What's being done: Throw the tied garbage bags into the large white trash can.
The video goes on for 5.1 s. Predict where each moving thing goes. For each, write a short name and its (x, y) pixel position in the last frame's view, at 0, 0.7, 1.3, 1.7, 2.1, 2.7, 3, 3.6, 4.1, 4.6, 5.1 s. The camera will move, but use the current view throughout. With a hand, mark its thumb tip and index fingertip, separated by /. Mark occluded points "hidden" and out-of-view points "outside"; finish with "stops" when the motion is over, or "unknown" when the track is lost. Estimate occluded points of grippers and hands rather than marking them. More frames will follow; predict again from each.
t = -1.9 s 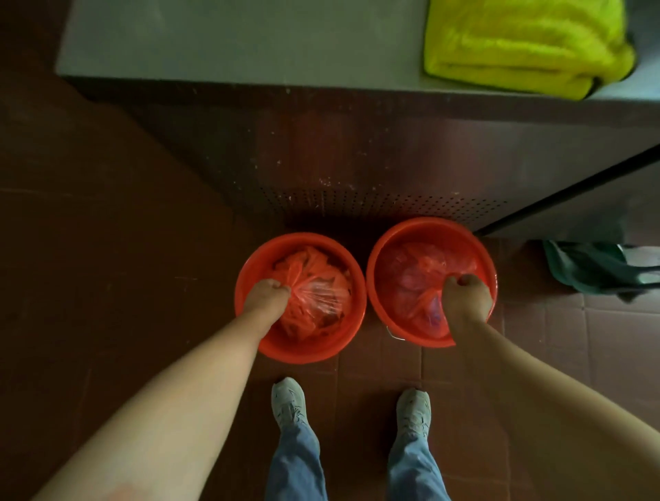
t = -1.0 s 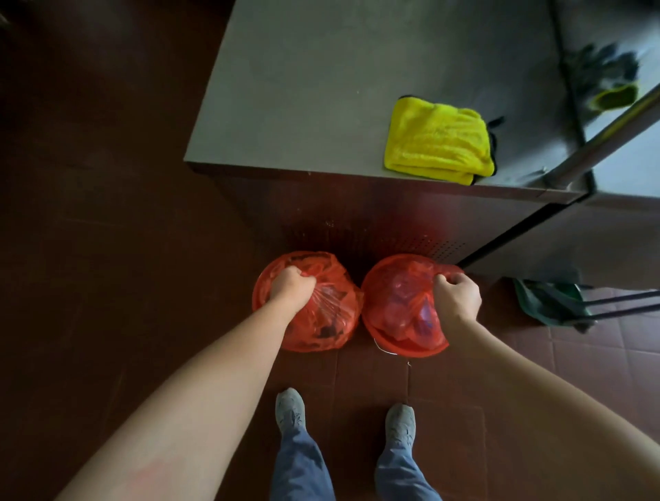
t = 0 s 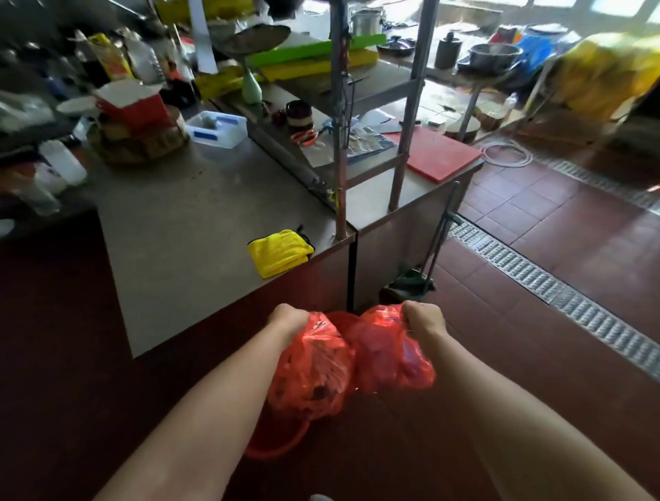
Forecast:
red garbage bag with orange scraps: (312, 368) (376, 434) outside outside hidden hidden hidden hidden hidden hidden hidden
pinkish-red garbage bag with purple contents: (391, 350) outside outside hidden hidden hidden hidden hidden hidden hidden hidden
left hand: (306, 321)/(300, 327) (407, 381)/(399, 381) outside outside unknown
right hand: (405, 313)/(402, 320) (527, 496)/(525, 492) outside unknown

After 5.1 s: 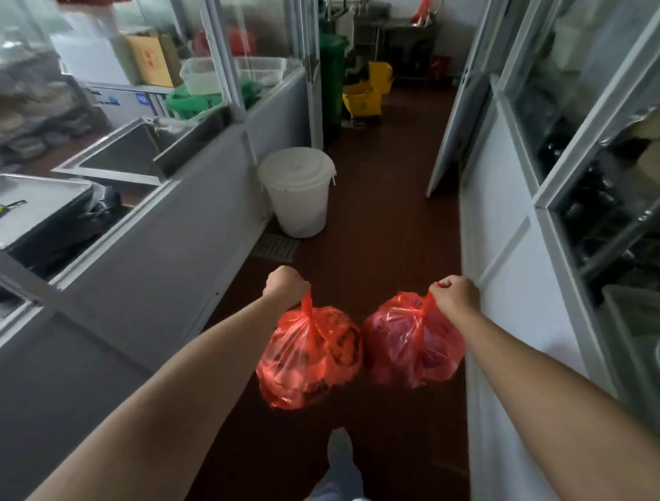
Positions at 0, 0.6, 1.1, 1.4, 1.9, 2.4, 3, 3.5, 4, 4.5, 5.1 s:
red garbage bag with orange scraps: (309, 355) (349, 233) (372, 183) (372, 173) (371, 145) (369, 137) (349, 157) (346, 186) (347, 205) stops
pinkish-red garbage bag with purple contents: (414, 340) (416, 240) (417, 180) (406, 163) (401, 145) (384, 132) (361, 150) (355, 179) (358, 196) stops
left hand: (305, 290)/(303, 293) (344, 194)/(340, 199) (359, 148)/(356, 153) (359, 147)/(358, 152) (361, 127)/(358, 133) (355, 122)/(355, 127) (347, 151)/(348, 151) (345, 181)/(346, 183) (348, 202)/(349, 203) (350, 200)/(342, 207) (339, 169)/(336, 173)
right hand: (432, 289)/(433, 295) (425, 191)/(426, 194) (415, 144)/(416, 147) (407, 131)/(409, 133) (395, 116)/(397, 119) (378, 110)/(382, 109) (363, 131)/(363, 129) (359, 166)/(358, 165) (360, 185)/(359, 184) (356, 189)/(356, 189) (346, 161)/(346, 163)

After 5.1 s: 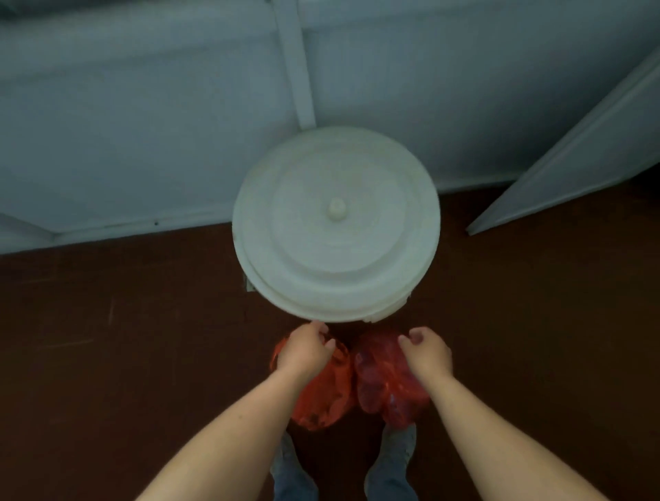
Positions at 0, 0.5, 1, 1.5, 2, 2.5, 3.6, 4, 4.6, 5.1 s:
pinkish-red garbage bag with purple contents: (392, 378) (392, 378) (392, 378) (392, 378) (392, 378) (392, 378) (392, 378) (386, 369) (402, 376) (350, 407)
round white trash can lid: (337, 214) (337, 214) (335, 213) (333, 215) (283, 240) (200, 312) (201, 423) (204, 426) (178, 425) (100, 435)
left hand: (332, 340)/(327, 332) (332, 232)/(325, 220) (350, 204)/(340, 187) (340, 206)/(331, 196) (294, 227)/(283, 220) (216, 296)/(202, 291) (213, 425)/(197, 426) (214, 423)/(197, 420) (190, 417)/(173, 408) (114, 421)/(101, 413)
right hand: (400, 337)/(407, 335) (387, 256)/(385, 258) (384, 245)/(380, 240) (393, 239)/(386, 235) (388, 245)/(382, 241) (394, 314)/(385, 316) (380, 380)/(396, 373) (395, 376)/(396, 372) (400, 388)/(404, 384) (395, 386)/(387, 403)

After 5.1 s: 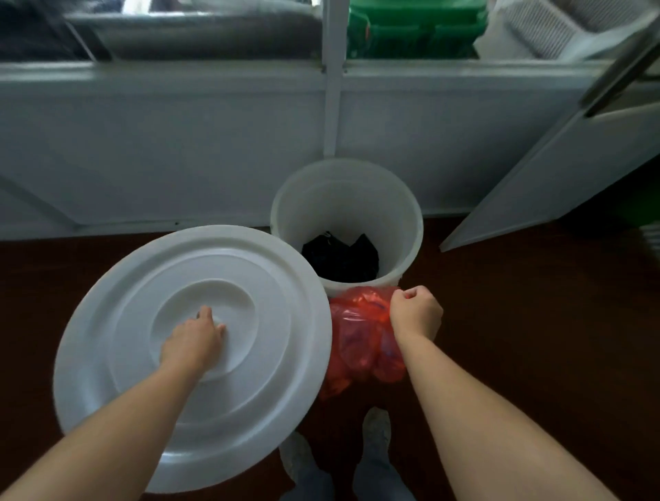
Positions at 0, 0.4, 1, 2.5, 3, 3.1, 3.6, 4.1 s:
red garbage bag with orange scraps: (332, 384) (332, 384) (332, 384) (332, 384) (332, 384) (332, 384) (332, 384) (325, 345)
pinkish-red garbage bag with purple contents: (366, 334) (363, 280) (345, 214) (332, 247) stops
round white trash can lid: (199, 339) (173, 305) (189, 255) (169, 360) (203, 391) (211, 394) (230, 390) (232, 390)
left hand: (219, 323)/(206, 320) (190, 288)/(180, 286) (203, 240)/(190, 240) (179, 343)/(168, 346) (215, 378)/(201, 379) (222, 381)/(208, 382) (241, 380)/(228, 377) (244, 379)/(232, 379)
right hand: (404, 294)/(401, 301) (396, 210)/(393, 214) (371, 158)/(370, 162) (310, 291)/(311, 288) (336, 333)/(334, 324) (340, 335)/(338, 325) (337, 353)/(342, 349) (336, 371)/(341, 352)

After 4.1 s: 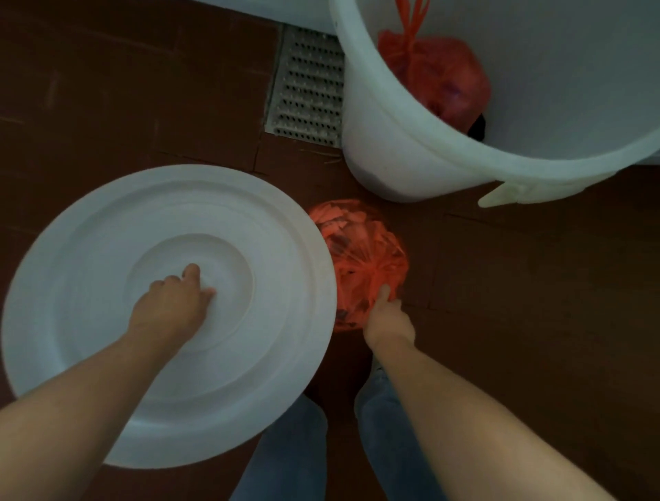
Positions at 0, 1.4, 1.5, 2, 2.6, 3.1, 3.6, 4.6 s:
red garbage bag with orange scraps: (360, 263) (170, 309) outside hidden hidden outside outside hidden
round white trash can lid: (183, 300) hidden hidden hidden hidden outside outside outside

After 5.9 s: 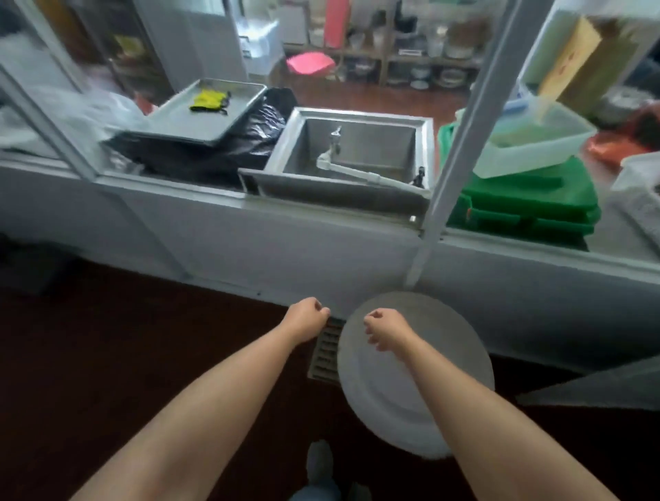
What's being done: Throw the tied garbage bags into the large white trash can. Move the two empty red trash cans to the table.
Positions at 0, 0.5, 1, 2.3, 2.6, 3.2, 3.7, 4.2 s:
left hand: (327, 309)/(320, 313) (78, 367)/(87, 377) outside outside outside outside outside outside
right hand: (370, 323)/(366, 328) (160, 333)/(161, 339) outside outside outside outside outside outside

